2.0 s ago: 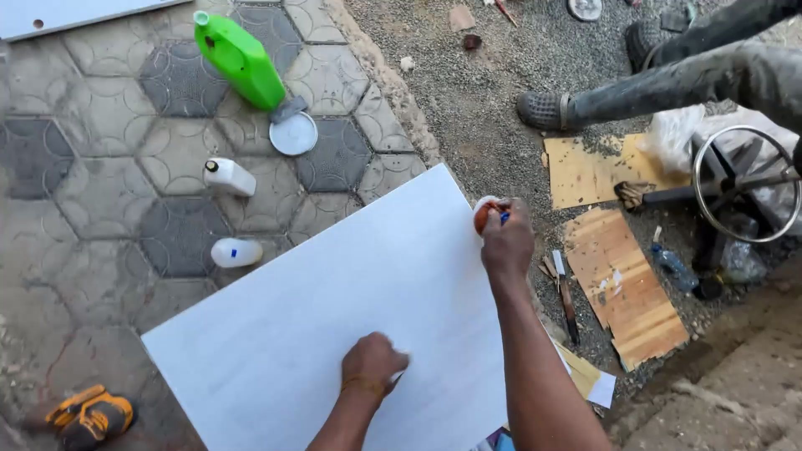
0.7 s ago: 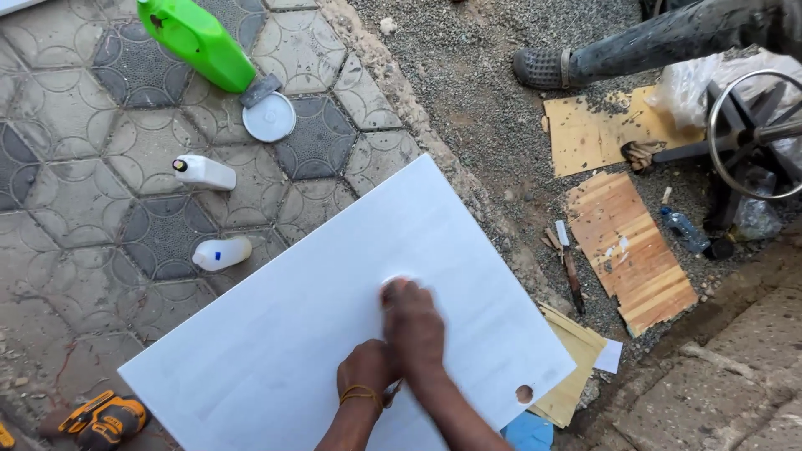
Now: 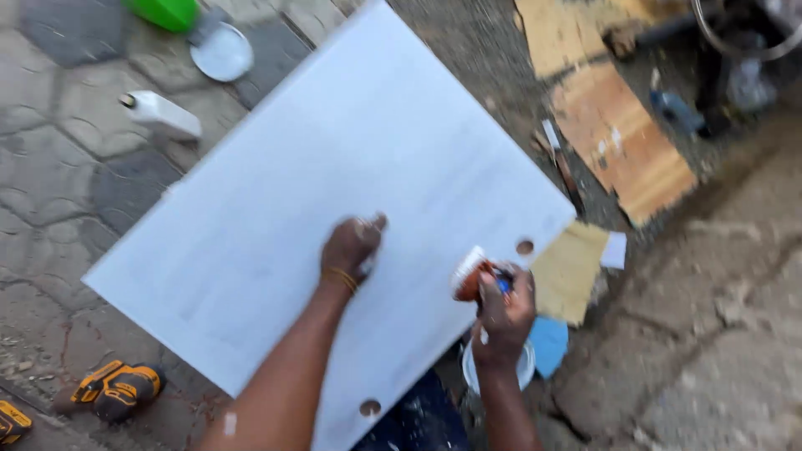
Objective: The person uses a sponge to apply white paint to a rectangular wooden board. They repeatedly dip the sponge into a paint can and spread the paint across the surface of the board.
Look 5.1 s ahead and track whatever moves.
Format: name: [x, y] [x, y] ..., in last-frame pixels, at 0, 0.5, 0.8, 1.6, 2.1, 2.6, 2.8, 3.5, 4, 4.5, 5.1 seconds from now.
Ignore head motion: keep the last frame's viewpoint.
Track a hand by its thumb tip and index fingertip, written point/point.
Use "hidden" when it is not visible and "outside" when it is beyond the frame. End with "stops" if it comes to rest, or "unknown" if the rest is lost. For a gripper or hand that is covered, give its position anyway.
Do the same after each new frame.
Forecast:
round orange sponge applicator with blue handle: [474, 276] [496, 354] [490, 344] [492, 358] [510, 362] [449, 193] [410, 195] [392, 196] [374, 218] [361, 231] [449, 124]
left hand: [383, 213]/[372, 244] [491, 413]/[495, 403] [471, 404]/[468, 392] [466, 405]/[464, 396] [440, 363]/[450, 364] [402, 292]/[378, 316] [392, 282]/[373, 303] [389, 268]/[352, 291] [377, 289]/[357, 301] [377, 307]/[349, 317] [382, 309]/[343, 315]
right hand: [490, 275]/[494, 268] [496, 360]/[500, 347] [488, 349]/[493, 345] [504, 357]/[506, 365] [515, 354]/[508, 364] [471, 194]/[464, 207] [404, 192]/[406, 186] [386, 195]/[394, 200] [367, 229]/[374, 226] [362, 238]/[357, 234] [442, 117]/[450, 135]

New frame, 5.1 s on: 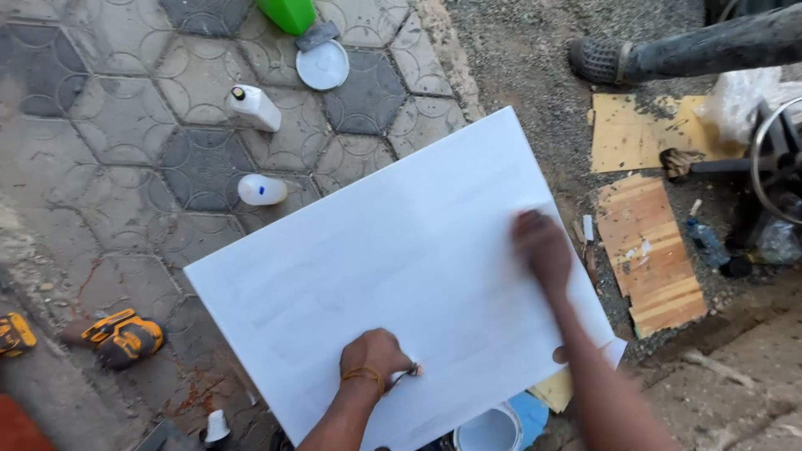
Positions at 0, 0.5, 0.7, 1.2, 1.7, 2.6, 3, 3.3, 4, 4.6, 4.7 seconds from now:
round orange sponge applicator with blue handle: [526, 225] [502, 219] [508, 217] [535, 178] [550, 144] [514, 188] [569, 212] [549, 155] [591, 228] [584, 388] [548, 437]
left hand: [421, 371]/[389, 367] [416, 373]/[388, 369] [424, 377]/[389, 376] [418, 373]/[382, 366] [427, 361]/[380, 362] [427, 365]/[382, 363] [507, 341]/[475, 351] [524, 326]/[488, 341] [513, 316]/[486, 349] [464, 401]/[464, 399] outside
right hand: [522, 218]/[524, 234] [501, 212]/[498, 224] [505, 207]/[510, 220] [545, 171]/[551, 177] [562, 139]/[559, 140] [519, 179]/[538, 169] [581, 210]/[577, 206] [561, 147]/[547, 147] [591, 231]/[602, 213] [601, 402]/[600, 392] [562, 445]/[564, 432]

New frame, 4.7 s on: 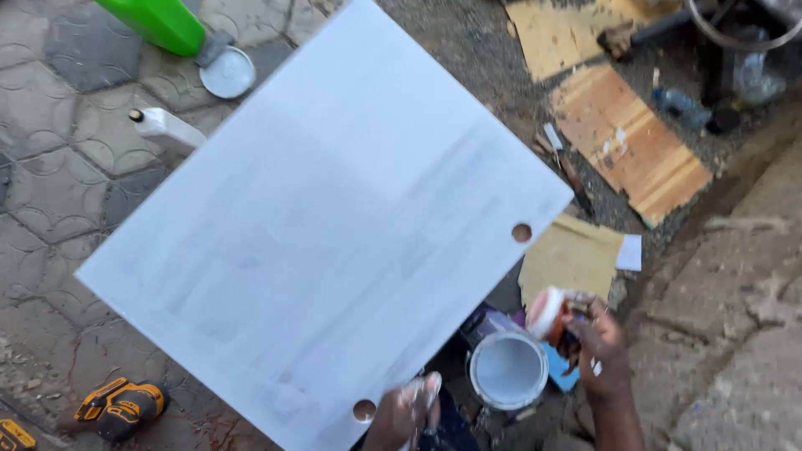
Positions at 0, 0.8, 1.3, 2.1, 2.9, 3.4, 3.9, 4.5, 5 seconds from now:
round orange sponge applicator with blue handle: [550, 316] [499, 343] [496, 356] [513, 357] [445, 188] [493, 148] [518, 150] [528, 129] [521, 130]
left hand: [437, 376]/[430, 424] [480, 440]/[465, 429] [474, 426]/[464, 414] [440, 369]/[440, 398] [340, 263]/[379, 324] [338, 265]/[373, 316] [339, 265]/[375, 312] [321, 238]/[337, 284] [304, 237]/[329, 279]
right hand: [567, 316]/[566, 304] [495, 346]/[494, 342] [505, 361]/[504, 358] [535, 356]/[508, 334] [439, 184]/[446, 195] [493, 142]/[497, 139] [519, 147]/[526, 151] [527, 124]/[532, 119] [519, 125]/[524, 120]

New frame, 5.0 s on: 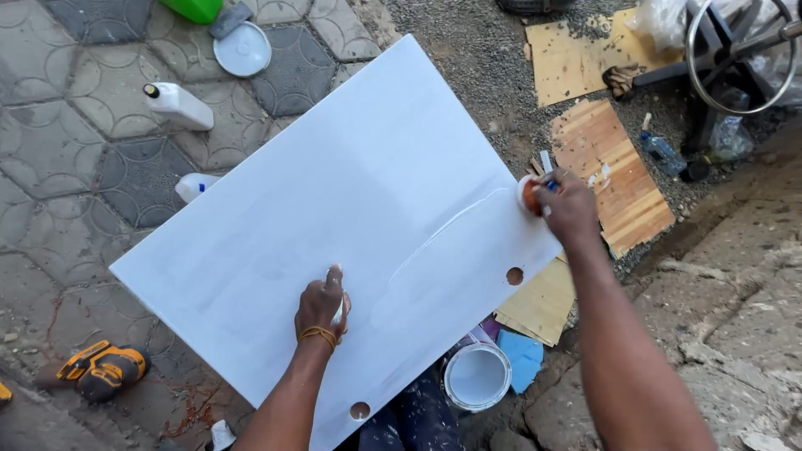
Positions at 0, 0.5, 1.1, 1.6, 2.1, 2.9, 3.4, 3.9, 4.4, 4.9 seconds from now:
round orange sponge applicator with blue handle: [535, 194] [488, 225] [508, 209] [440, 248] [390, 273] [546, 124] [293, 320] [432, 249] [381, 400] [483, 381]
left hand: [339, 273]/[354, 308] [338, 280]/[349, 310] [333, 281]/[340, 307] [334, 279]/[342, 307] [330, 278]/[341, 309] [327, 280]/[331, 304] [263, 293]/[285, 309] [296, 385]/[293, 376] outside/[380, 442] outside/[457, 431]
right hand: [535, 190]/[540, 185] [481, 216]/[490, 236] [500, 201]/[511, 207] [437, 243]/[438, 258] [389, 278]/[387, 278] [551, 119]/[553, 118] [284, 333]/[297, 325] [438, 248]/[440, 246] [387, 403]/[397, 384] [483, 388]/[486, 369]

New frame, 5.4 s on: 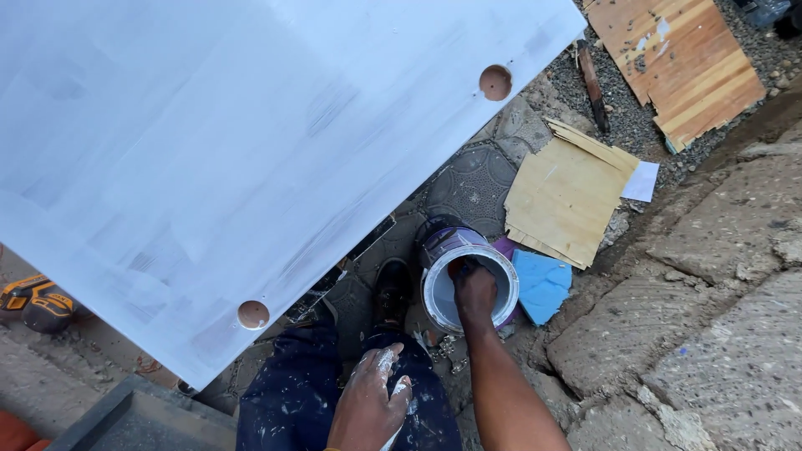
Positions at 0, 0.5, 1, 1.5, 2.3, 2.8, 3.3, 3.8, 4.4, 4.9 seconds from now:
round orange sponge applicator with blue handle: [461, 268] [458, 282] [471, 286] [157, 140] outside outside outside outside outside outside
left hand: [408, 382]/[399, 343] [398, 388]/[392, 354] [380, 402]/[384, 372] [140, 321]/[161, 293] [86, 207]/[48, 131] [113, 215]/[60, 137] unknown
right hand: [454, 268]/[463, 275] [482, 283]/[473, 282] [482, 279]/[460, 279] [164, 116]/[162, 110] outside outside outside outside outside outside

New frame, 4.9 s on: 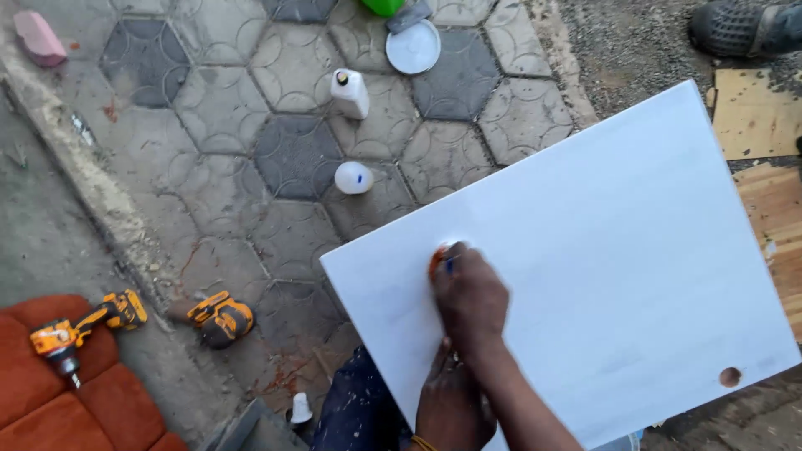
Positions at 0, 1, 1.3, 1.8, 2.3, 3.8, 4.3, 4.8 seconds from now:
round orange sponge applicator with blue handle: [445, 261] [537, 275] [382, 344] [398, 403] outside [580, 441] outside [483, 370]
left hand: [480, 391]/[479, 351] [450, 445]/[444, 389] outside/[441, 402] outside/[423, 449] outside [544, 433]/[543, 417] outside outside
right hand: [439, 260]/[449, 263] [530, 274]/[533, 273] [384, 353]/[385, 344] [405, 397]/[412, 411] outside [594, 449]/[595, 446] outside [487, 367]/[486, 355]

